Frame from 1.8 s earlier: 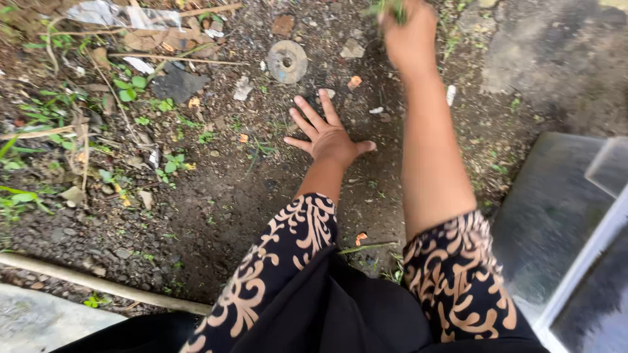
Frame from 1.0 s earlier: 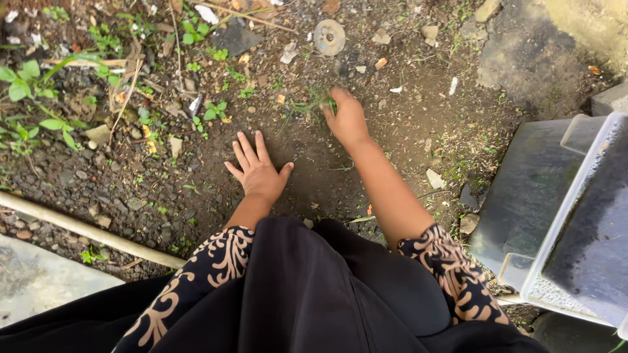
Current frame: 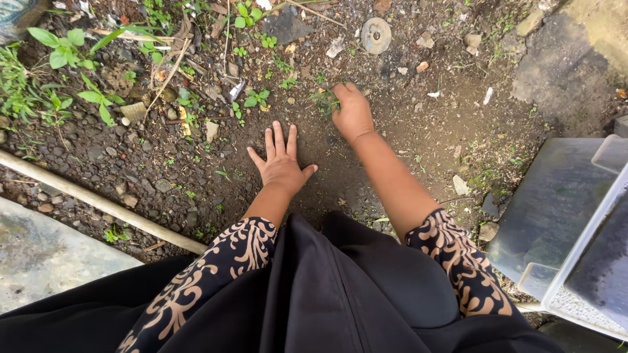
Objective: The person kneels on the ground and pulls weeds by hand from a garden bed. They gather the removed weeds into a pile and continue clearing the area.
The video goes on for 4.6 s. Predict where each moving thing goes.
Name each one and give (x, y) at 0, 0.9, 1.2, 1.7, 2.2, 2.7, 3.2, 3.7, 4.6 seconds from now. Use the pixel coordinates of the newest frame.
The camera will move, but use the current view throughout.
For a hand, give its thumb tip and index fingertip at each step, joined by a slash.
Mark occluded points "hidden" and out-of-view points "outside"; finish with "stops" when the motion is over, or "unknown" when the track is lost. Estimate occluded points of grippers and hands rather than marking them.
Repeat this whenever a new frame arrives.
bunch of thin grass weeds: (326, 101) (365, 98) (383, 154) (369, 169) (441, 247) (434, 253) hidden hidden hidden
bunch of small leafy weeds: (256, 98) (256, 98) (256, 98) (256, 98) (256, 98) (256, 98) (256, 98) (256, 98) (239, 116)
left hand: (316, 170)/(291, 124) (315, 170)/(291, 125) (328, 164)/(299, 122) (358, 173)/(341, 129) (386, 185)/(379, 142) (382, 180)/(375, 140) (333, 162)/(329, 127) (154, 179)/(140, 130) (169, 182)/(171, 144)
right hand: (336, 104)/(333, 93) (363, 113)/(369, 105) (376, 168)/(394, 149) (383, 180)/(385, 167) (455, 256)/(461, 241) (477, 230)/(482, 222) (443, 186)/(447, 170) (283, 69)/(277, 54) (251, 115)/(251, 111)

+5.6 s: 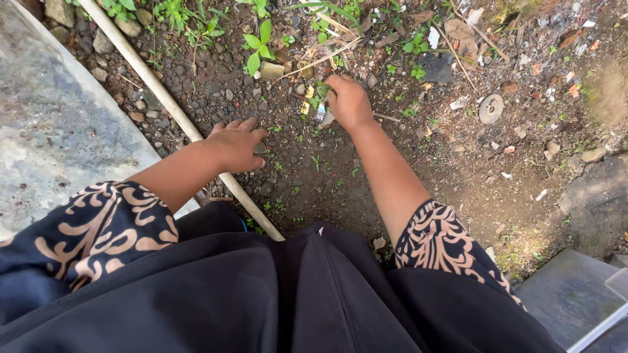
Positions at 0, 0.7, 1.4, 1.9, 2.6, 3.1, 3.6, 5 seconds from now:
bunch of small leafy weeds: (322, 91) (325, 100) (337, 103) (356, 85) (517, 90) (489, 47) (479, 41) (414, 98)
small silver wrapper: (321, 112) (321, 112) (321, 112) (325, 123) (431, 110) hidden hidden hidden
dark brown stick: hidden hidden (312, 101) (389, 91) (490, 77) hidden hidden (487, 80)
left hand: (261, 165)/(264, 131) (265, 163)/(268, 129) (284, 159)/(291, 130) (310, 142)/(308, 123) (421, 110)/(405, 99) (421, 134)/(416, 117) (329, 142)/(330, 120) (294, 152)/(308, 114)
right hand: (330, 94)/(328, 83) (325, 102)/(327, 97) (340, 107)/(342, 106) (355, 89)/(360, 88) (507, 85)/(507, 91) (481, 47)/(495, 35) (464, 43)/(465, 43) (404, 109)/(416, 102)

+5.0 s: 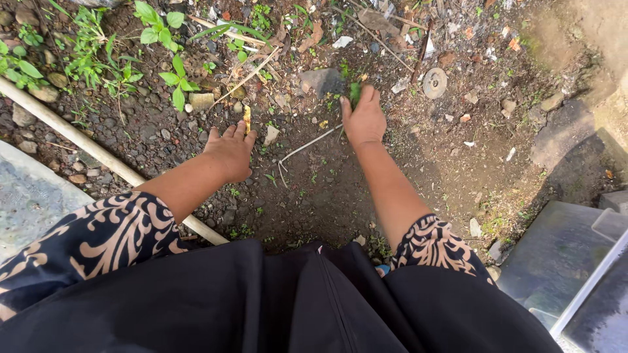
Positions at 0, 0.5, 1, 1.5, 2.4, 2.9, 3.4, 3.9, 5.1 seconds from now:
bunch of small leafy weeds: (353, 90) (342, 73) (317, 74) (339, 99) (366, 112) (359, 104) (356, 63) (379, 5) outside
left hand: (246, 173)/(252, 131) (246, 175)/(252, 130) (241, 174)/(253, 130) (242, 176)/(253, 130) (242, 177)/(253, 130) (243, 175)/(252, 129) (245, 174)/(251, 125) (243, 181)/(251, 125) (240, 184)/(252, 127)
right hand: (347, 103)/(357, 94) (340, 78)/(351, 67) (320, 82)/(325, 72) (337, 103)/(347, 90) (363, 115)/(370, 106) (355, 109)/(365, 105) (352, 68)/(361, 56) (372, 11)/outside outside

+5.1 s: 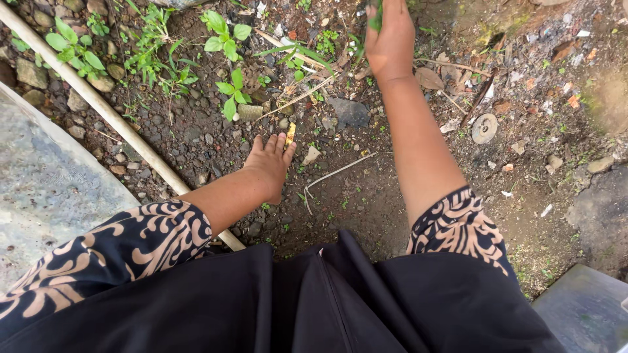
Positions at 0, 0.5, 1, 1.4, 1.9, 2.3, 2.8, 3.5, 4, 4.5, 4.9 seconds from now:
bunch of small leafy weeds: (374, 20) (352, 2) outside (438, 29) (415, 50) (423, 43) (327, 38) (291, 70) (355, 54) (347, 60) (370, 69)
left hand: (273, 199)/(294, 143) (274, 199)/(293, 143) (273, 202)/(293, 143) (274, 202)/(294, 143) (275, 204)/(293, 142) (278, 187)/(287, 137) (233, 186)/(207, 137) stops
right hand: (374, 11)/(381, 2) outside outside (421, 22)/(441, 20) (406, 50)/(416, 50) (413, 45)/(419, 40) (328, 51)/(332, 30) (298, 83)/(297, 60) (351, 65)/(366, 45) (344, 76)/(364, 53) (377, 75)/(377, 63)

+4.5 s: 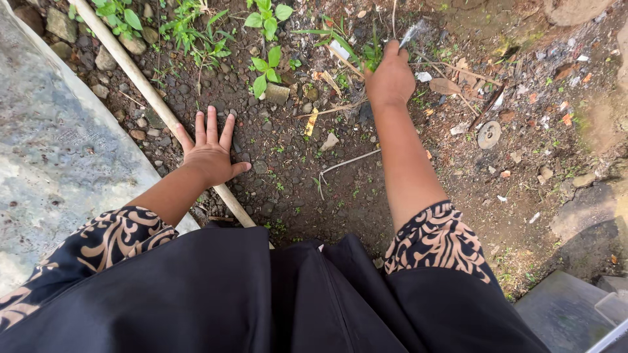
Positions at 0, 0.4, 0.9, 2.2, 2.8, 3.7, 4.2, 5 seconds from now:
bunch of small leafy weeds: (373, 57) (392, 68) (362, 62) (421, 84) (451, 175) hidden hidden hidden
dry straw-coloured stalk: (332, 110) (332, 110) (332, 110) (393, 125) (438, 153) hidden hidden hidden
left hand: (251, 165)/(231, 113) (251, 167)/(230, 114) (251, 166)/(231, 114) (250, 165)/(230, 113) (249, 165)/(228, 112) (250, 161)/(236, 110) (269, 155)/(250, 98) (269, 156)/(252, 97)
right hand: (368, 72)/(390, 52) (399, 74)/(400, 63) (368, 72)/(369, 60) (414, 91)/(410, 80) (457, 181)/(449, 169) (395, 114)/(405, 96) (339, 112)/(343, 117) (312, 87)/(315, 89)

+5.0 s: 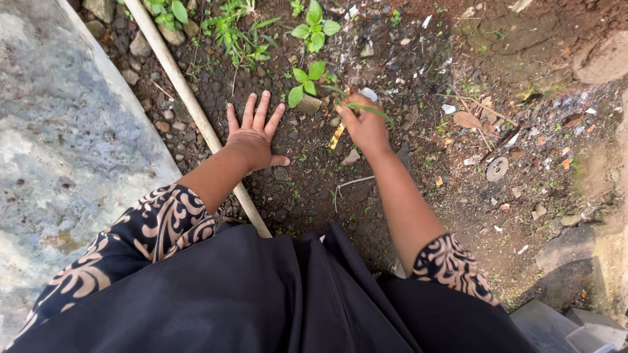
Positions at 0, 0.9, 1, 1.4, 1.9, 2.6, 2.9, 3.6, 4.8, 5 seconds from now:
bunch of broad-leaved weeds: (359, 106) (307, 31) (312, 33) (341, 66) (343, 73) (388, 92) (413, 79) (448, 44) (352, 2) outside
left hand: (290, 164)/(281, 103) (290, 165)/(283, 103) (290, 165)/(283, 104) (290, 165)/(282, 105) (290, 165)/(283, 105) (290, 165)/(281, 104) (290, 164)/(281, 102) (290, 164)/(280, 102) (241, 112)/(208, 62) (242, 108)/(207, 62)
right hand: (343, 102)/(345, 105) (322, 31)/(322, 33) (321, 50)/(322, 38) (334, 82)/(335, 70) (332, 83)/(333, 82) (379, 109)/(388, 97) (400, 91)/(408, 78) (436, 59)/(440, 50) (343, 19)/(355, 6) (337, 17)/(343, 3)

